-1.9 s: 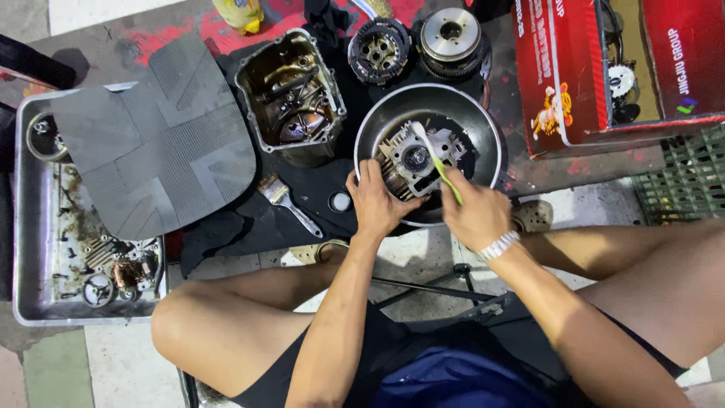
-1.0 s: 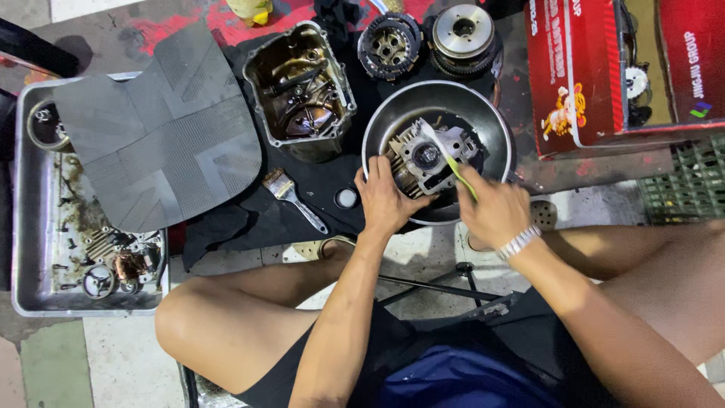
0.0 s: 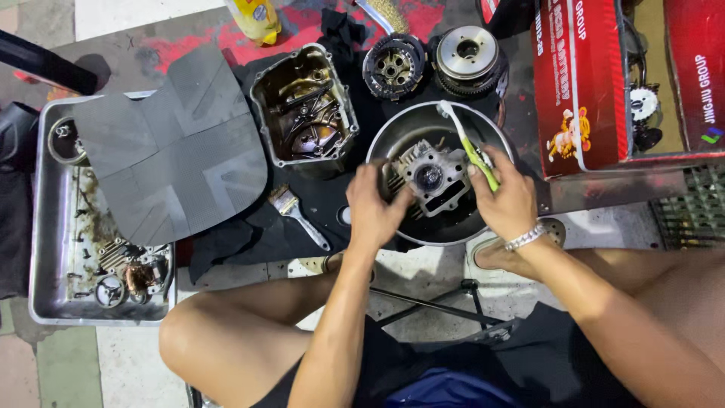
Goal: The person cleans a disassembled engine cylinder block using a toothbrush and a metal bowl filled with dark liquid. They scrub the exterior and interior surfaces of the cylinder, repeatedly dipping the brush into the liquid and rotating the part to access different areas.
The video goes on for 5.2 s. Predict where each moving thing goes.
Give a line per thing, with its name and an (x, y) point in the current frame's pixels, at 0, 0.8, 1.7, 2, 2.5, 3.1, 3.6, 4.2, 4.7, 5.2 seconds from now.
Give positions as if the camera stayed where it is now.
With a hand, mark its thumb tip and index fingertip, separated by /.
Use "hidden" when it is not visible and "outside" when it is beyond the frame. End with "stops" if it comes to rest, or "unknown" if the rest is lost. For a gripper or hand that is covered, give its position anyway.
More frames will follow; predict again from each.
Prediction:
green and white toothbrush: (468, 145) (455, 149) (453, 148) (453, 146) (453, 147) (449, 147) (450, 147) (465, 181) (465, 214) (488, 204)
left hand: (415, 189)/(391, 163) (417, 156)/(409, 155) (414, 155)/(409, 152) (411, 152)/(408, 149) (416, 152)/(410, 150) (412, 150)/(407, 152) (413, 152)/(406, 151) (424, 232)/(379, 168) (433, 220)/(392, 168) (434, 220)/(392, 167)
right hand: (470, 166)/(479, 152) (457, 171)/(468, 168) (456, 169)/(468, 165) (457, 168)/(467, 165) (457, 168)/(468, 164) (455, 168)/(465, 166) (454, 168)/(466, 166) (477, 210)/(476, 186) (476, 236)/(472, 209) (489, 234)/(488, 212)

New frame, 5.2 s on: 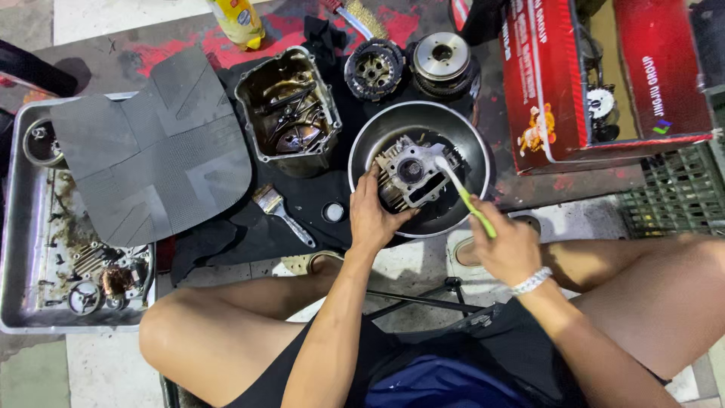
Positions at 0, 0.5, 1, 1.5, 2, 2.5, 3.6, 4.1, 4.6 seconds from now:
green and white toothbrush: (464, 195) (440, 193) (474, 202) (466, 202) (464, 187) (448, 171) (440, 199) (429, 220) (444, 222)
left hand: (415, 213)/(375, 163) (415, 212)/(379, 162) (417, 210)/(379, 160) (419, 209)/(379, 161) (420, 206)/(380, 161) (421, 207)/(382, 163) (423, 210)/(384, 163) (422, 213)/(383, 167) (384, 200)/(393, 139)
right hand: (466, 224)/(465, 203) (455, 222)/(451, 198) (471, 226)/(472, 205) (466, 225)/(470, 202) (466, 219)/(469, 195) (451, 207)/(454, 185) (454, 224)/(451, 205) (440, 248)/(435, 224) (454, 251)/(453, 226)

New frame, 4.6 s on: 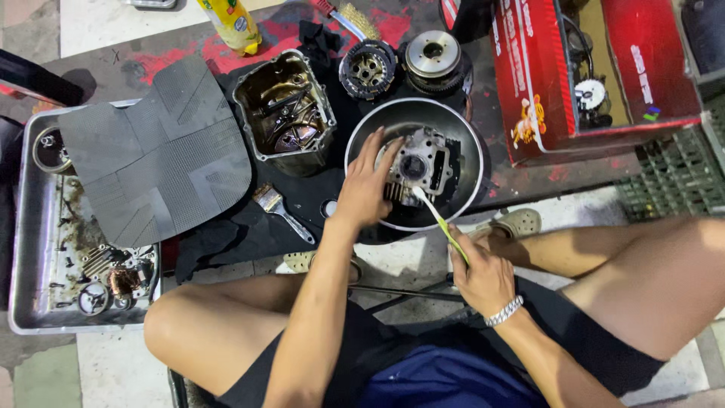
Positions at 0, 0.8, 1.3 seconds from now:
green and white toothbrush: (442, 223) (453, 193) (441, 188)
finned metal engine cylinder block: (415, 167) (408, 158) (402, 159)
left hand: (383, 203)/(391, 143) (431, 196)/(394, 172) (419, 200)/(379, 163)
right hand: (453, 251)/(451, 227) (447, 217)/(456, 204) (441, 211)/(443, 197)

